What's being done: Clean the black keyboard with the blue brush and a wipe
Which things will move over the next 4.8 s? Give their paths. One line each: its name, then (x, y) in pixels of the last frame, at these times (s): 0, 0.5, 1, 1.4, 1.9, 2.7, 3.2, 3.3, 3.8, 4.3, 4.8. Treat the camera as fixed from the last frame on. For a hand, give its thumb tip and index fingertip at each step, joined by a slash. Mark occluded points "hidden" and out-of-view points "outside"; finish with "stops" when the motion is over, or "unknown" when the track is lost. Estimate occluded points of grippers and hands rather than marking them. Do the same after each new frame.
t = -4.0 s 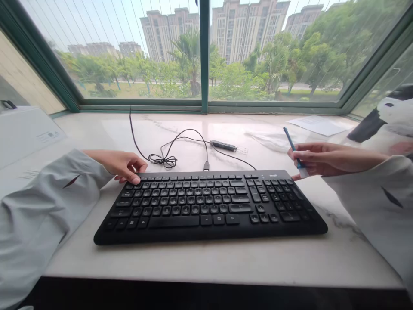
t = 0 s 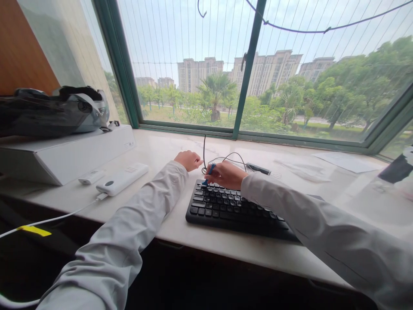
blue cleaning brush: (209, 175) (221, 176) (213, 173) (204, 173) (210, 175) (229, 178) (253, 181) (259, 181) (289, 185) (309, 187) (331, 188)
right hand: (206, 178)/(209, 182) (218, 179)/(219, 184) (210, 177)/(210, 180) (201, 175)/(202, 180) (208, 178)/(208, 182) (226, 181)/(228, 185) (248, 183)/(251, 188) (253, 184)/(256, 189) (283, 188)/(287, 196) (301, 191)/(301, 196) (324, 193)/(325, 198)

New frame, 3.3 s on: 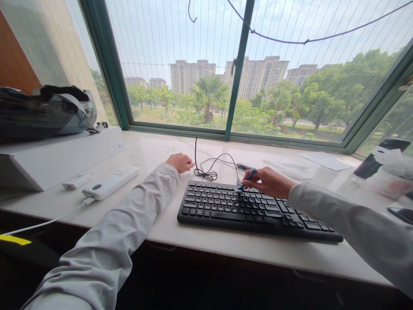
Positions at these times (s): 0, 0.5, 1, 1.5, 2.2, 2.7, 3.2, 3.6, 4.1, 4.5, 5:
blue cleaning brush: (247, 180) (275, 183) (292, 184) (311, 185) (276, 174) (204, 166) (200, 168) (210, 171) (238, 175) (268, 178) (297, 181)
right hand: (242, 183)/(245, 188) (269, 186)/(273, 194) (285, 188)/(286, 193) (305, 189)/(306, 194) (268, 177)/(273, 179) (199, 169)/(203, 170) (196, 170)/(198, 172) (207, 175)/(209, 176) (234, 177)/(237, 177) (259, 181)/(265, 181) (288, 184)/(295, 183)

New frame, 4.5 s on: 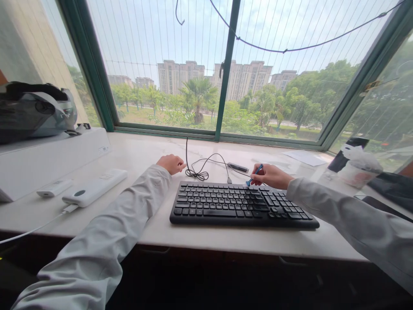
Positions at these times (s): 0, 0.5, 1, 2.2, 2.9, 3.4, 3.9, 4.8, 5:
blue cleaning brush: (256, 175) (281, 177) (277, 175) (274, 192) (284, 205) (291, 198) (289, 198) (306, 194) (312, 194)
right hand: (248, 178)/(253, 178) (273, 180)/(279, 179) (272, 175)/(276, 177) (268, 192)/(272, 194) (276, 204)/(282, 208) (281, 200)/(286, 202) (286, 201)/(287, 202) (302, 198)/(302, 199) (307, 199)/(308, 200)

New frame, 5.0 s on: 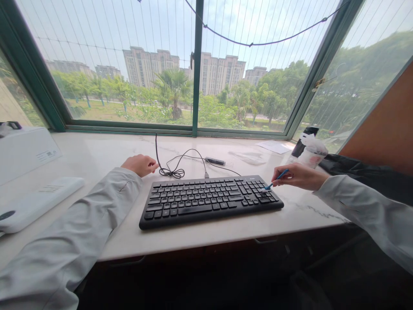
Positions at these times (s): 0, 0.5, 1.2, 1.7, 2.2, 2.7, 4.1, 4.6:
blue cleaning brush: (277, 179) (287, 178) (259, 176) (264, 177) (276, 176) (279, 167) (259, 166) (252, 171)
right hand: (273, 184)/(275, 185) (285, 182)/(285, 184) (255, 181)/(256, 180) (262, 183)/(262, 181) (274, 181)/(273, 180) (278, 171)/(276, 170) (256, 170)/(252, 169) (251, 174)/(248, 174)

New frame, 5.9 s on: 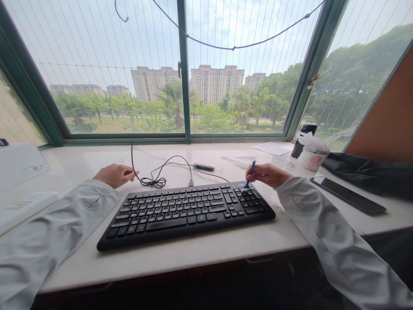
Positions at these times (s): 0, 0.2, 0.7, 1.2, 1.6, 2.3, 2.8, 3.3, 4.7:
blue cleaning brush: (250, 175) (253, 175) (257, 173) (263, 168) (247, 169) (244, 178) (247, 184) (253, 194) (263, 190)
right hand: (248, 177)/(247, 179) (250, 177)/(250, 178) (254, 176)/(254, 176) (260, 170)/(259, 171) (242, 172)/(244, 173) (239, 177)/(243, 178) (241, 183)/(245, 185) (245, 192)/(251, 195) (257, 189)/(261, 192)

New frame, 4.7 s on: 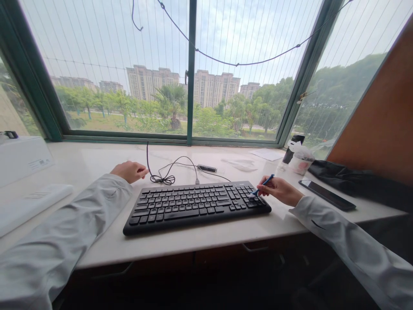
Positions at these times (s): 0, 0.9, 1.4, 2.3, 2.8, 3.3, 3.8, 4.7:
blue cleaning brush: (261, 188) (269, 177) (254, 176) (262, 188) (268, 196) (278, 197) (263, 180) (258, 183)
right hand: (257, 187)/(259, 190) (261, 176)/(267, 180) (249, 176)/(252, 179) (256, 187)/(260, 190) (262, 195)/(267, 199) (269, 196)/(273, 200) (255, 180)/(257, 183) (251, 182)/(253, 186)

